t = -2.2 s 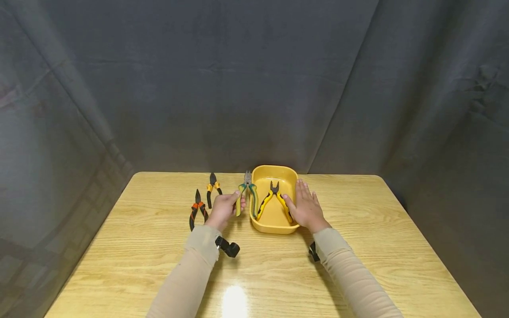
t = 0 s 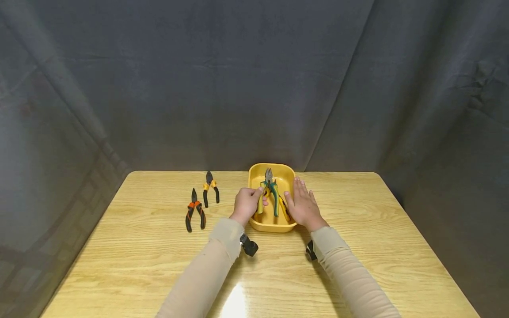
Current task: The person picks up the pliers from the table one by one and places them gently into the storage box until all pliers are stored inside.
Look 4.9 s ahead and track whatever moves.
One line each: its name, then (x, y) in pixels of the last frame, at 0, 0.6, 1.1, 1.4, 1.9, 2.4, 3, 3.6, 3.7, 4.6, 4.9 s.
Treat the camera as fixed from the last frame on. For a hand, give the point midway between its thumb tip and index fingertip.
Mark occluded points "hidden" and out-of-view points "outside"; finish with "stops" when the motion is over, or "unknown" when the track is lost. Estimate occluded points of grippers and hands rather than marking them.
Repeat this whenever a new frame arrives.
green and yellow pliers: (269, 187) (276, 192) (279, 195) (279, 195) (280, 197) stops
left hand: (267, 194) (275, 198) (278, 202) (278, 203) (279, 206) (280, 208) (278, 209) (278, 210) (278, 210) (276, 211) (273, 210)

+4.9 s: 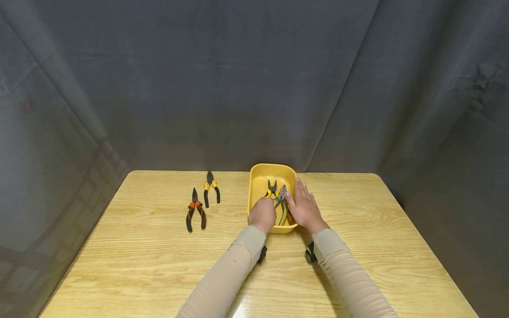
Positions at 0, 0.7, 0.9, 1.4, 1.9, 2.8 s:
left hand: (274, 211) (277, 202) (277, 200) (278, 199) (279, 196) (269, 190)

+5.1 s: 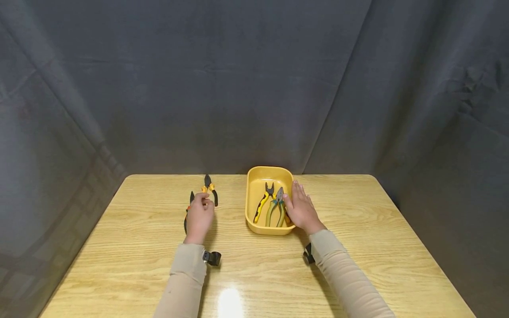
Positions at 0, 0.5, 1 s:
left hand: (210, 199) (201, 200) (195, 202)

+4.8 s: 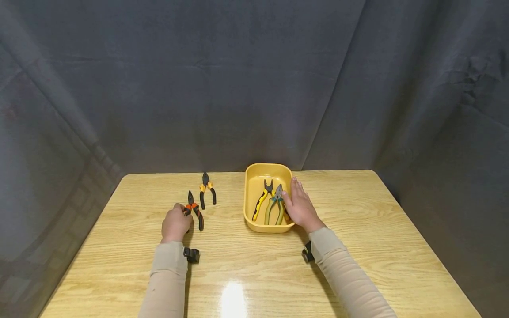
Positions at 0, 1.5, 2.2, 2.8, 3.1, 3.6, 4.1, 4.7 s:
black and red-orange pliers: (192, 208) (193, 211) (191, 210) (191, 209) (190, 207) (191, 206) (197, 203) (206, 200)
left hand: (186, 215) (192, 215) (191, 215) (190, 214) (190, 214) (191, 212) (195, 209) (205, 205)

